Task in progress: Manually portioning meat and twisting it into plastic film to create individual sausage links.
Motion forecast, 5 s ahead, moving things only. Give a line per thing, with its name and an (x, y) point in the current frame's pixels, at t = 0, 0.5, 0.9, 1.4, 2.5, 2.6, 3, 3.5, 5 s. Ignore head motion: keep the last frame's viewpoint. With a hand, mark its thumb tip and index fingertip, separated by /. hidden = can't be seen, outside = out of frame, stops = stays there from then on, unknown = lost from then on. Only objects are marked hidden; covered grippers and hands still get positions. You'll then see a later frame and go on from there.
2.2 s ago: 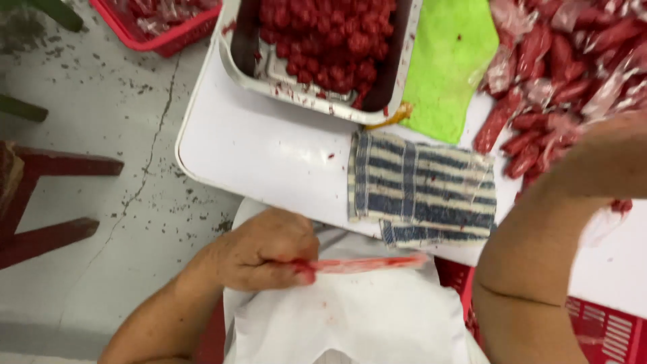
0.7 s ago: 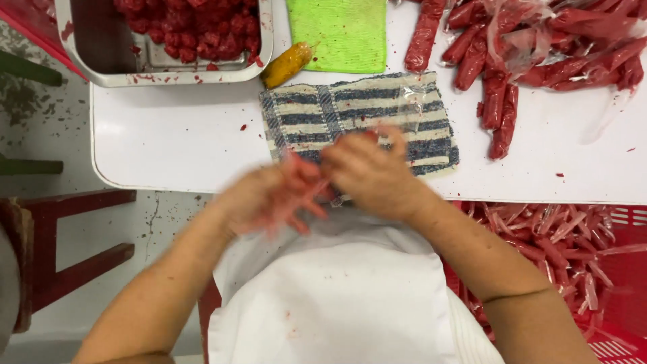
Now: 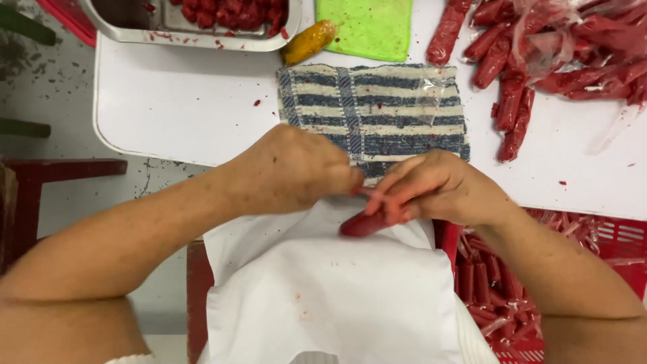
red sausage in plastic film: (366, 221) (365, 78) (358, 148) (388, 145) hidden hidden hidden hidden hidden
red sausage in plastic film: (517, 126) (517, 126) (517, 126) (517, 126) (517, 126) (517, 126) (518, 149) (440, 128) (241, 197)
left hand: (350, 177)/(344, 187) (378, 122)/(382, 137) (358, 143)/(354, 152) (400, 163)/(377, 138) (469, 178)/(491, 162) (453, 180)/(490, 151) (410, 162)/(419, 157) (442, 142)/(445, 101) (246, 204)/(223, 206)
right hand: (393, 211)/(383, 212) (386, 114)/(381, 119) (371, 142)/(365, 155) (397, 156)/(386, 139) (502, 229)/(505, 225) (547, 214)/(566, 203) (540, 110)/(556, 95) (516, 108)/(519, 86) (367, 97)/(357, 88)

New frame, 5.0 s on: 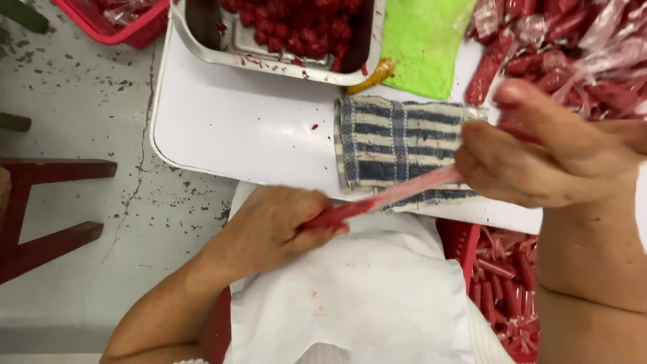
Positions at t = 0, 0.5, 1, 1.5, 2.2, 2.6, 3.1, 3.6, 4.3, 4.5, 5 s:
red sausage in plastic film: (321, 219) (363, 146) (473, 166) (444, 178) (433, 144) (443, 166) (443, 153) (454, 194) hidden hidden hidden
red sausage in plastic film: (536, 151) (536, 151) (536, 151) (536, 151) (536, 151) (536, 151) (536, 151) (536, 151) (532, 192) (478, 185) (430, 189)
left hand: (343, 229)/(313, 229) (373, 162)/(351, 173) (521, 137)/(515, 150) (407, 146)/(415, 179) (456, 170)/(462, 180) (456, 167)/(434, 177) (449, 201)/(450, 164) (461, 194)/(463, 202) (536, 199)/(550, 190) (494, 212)/(489, 168) (456, 199)/(439, 202)
right hand: (470, 144)/(466, 136) (406, 125)/(363, 98) (482, 152)/(460, 145) (436, 172)/(435, 171) (469, 151)/(469, 154) (444, 185)/(440, 183) (440, 159)/(445, 151) (468, 205)/(448, 169) (611, 194)/(570, 161) (597, 163)/(574, 163) (468, 190)/(462, 170)

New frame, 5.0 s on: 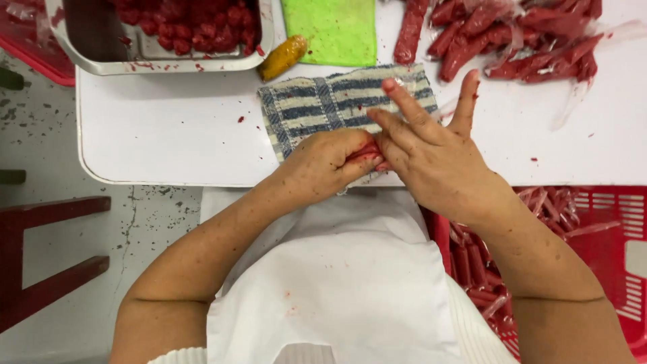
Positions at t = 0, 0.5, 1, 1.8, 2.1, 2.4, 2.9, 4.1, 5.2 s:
red sausage in plastic film: (364, 154) (297, 171) (194, 242) (355, 126) (395, 137) (369, 129) (352, 152) (372, 127) hidden
red sausage in plastic film: (409, 32) (409, 32) (409, 32) (409, 32) (409, 32) (409, 32) (409, 32) (409, 32) (404, 112)
left hand: (377, 157)/(364, 164) (302, 196)/(310, 167) (180, 239)/(191, 238) (350, 82)/(366, 101) (372, 143)/(381, 145) (347, 170)/(354, 188) (375, 158)/(380, 171) (363, 133)/(359, 105) (428, 102)/(458, 84)
right hand: (384, 145)/(377, 125) (321, 138)/(334, 148) outside (353, 121)/(349, 140) (393, 133)/(392, 145) (346, 168)/(343, 164) (393, 141)/(394, 143) (351, 135)/(382, 102) (471, 104)/(478, 54)

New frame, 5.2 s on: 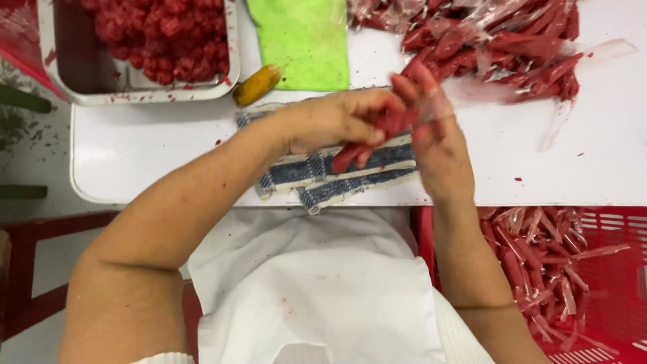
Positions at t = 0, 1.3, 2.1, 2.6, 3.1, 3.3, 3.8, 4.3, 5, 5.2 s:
red sausage in plastic film: (372, 140) (233, 200) (248, 164) (316, 169) (318, 167) (304, 169) (294, 144) (318, 160) (372, 144) (371, 143)
yellow-handled pricking tool: (257, 85) (257, 85) (257, 85) (257, 85) (257, 85) (257, 85) (257, 85) (257, 85) (325, 158) (343, 153)
left hand: (380, 133)/(409, 115) (264, 213)/(235, 222) (269, 179)/(260, 123) (333, 126)/(331, 131) (282, 191)/(301, 198) (291, 214)/(294, 224) (327, 166)/(334, 179) (313, 138)/(296, 134) (313, 160)/(319, 154) (333, 158)/(338, 151)
right hand: (413, 136)/(424, 88) (348, 125)/(338, 110) (300, 113)/(300, 135) (329, 144)/(332, 160) (296, 185)/(304, 181) (301, 207)/(296, 205) (330, 145)/(328, 146) (337, 154)/(333, 151) (395, 132)/(396, 127) (394, 132)/(394, 127)

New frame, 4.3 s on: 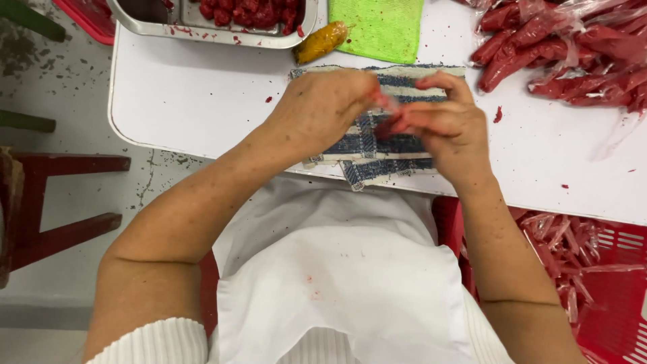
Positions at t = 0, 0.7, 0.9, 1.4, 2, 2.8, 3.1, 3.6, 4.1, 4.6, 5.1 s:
red sausage in plastic film: (389, 126) (433, 120) (434, 119) (433, 124) (430, 120) (421, 111) (423, 120) (419, 135) hidden hidden hidden
red sausage in plastic film: (502, 66) (502, 66) (502, 66) (502, 66) (502, 66) (502, 66) (502, 66) (502, 66) (543, 45) (447, 143) (402, 145)
yellow-handled pricking tool: (320, 42) (383, 127) (400, 124) (395, 109) (363, 86) (318, 52) stops
left hand: (386, 102)/(364, 95) (372, 127)/(380, 121) (391, 128)/(398, 122) (375, 108)/(387, 108) (380, 106)/(401, 106) (417, 158)/(402, 127) (415, 123)/(419, 105) (414, 144)/(427, 139) (556, 62)/(542, 27) (490, 130)/(493, 125) (413, 158)/(391, 160)
right hand: (402, 124)/(400, 120) (460, 110)/(462, 104) (460, 110)/(460, 104) (464, 119)/(465, 115) (461, 114)/(461, 110) (422, 118)/(423, 108) (403, 121)/(448, 90) (423, 151)/(408, 100) (533, 256)/(542, 249) (577, 87)/(547, 68) (408, 161)/(418, 118)

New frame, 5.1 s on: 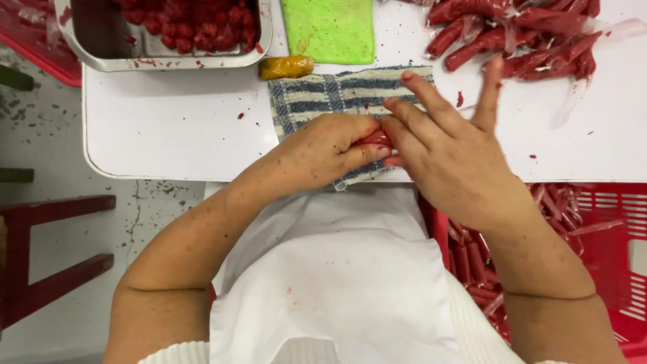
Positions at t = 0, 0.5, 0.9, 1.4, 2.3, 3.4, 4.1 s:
red sausage in plastic film: (374, 141) (337, 144) (293, 163) (222, 219) (361, 109) (369, 204) (362, 127)
left hand: (384, 150)/(365, 156) (344, 149)/(318, 154) (278, 191)/(305, 153) (175, 220)/(209, 215) (385, 66)/(403, 78) (344, 180)/(340, 184) (358, 131)/(358, 143)
right hand: (380, 154)/(383, 113) (355, 121)/(361, 138) (309, 124)/(329, 129) outside (374, 103)/(365, 100) (388, 198)/(376, 207) (379, 125)/(363, 133)

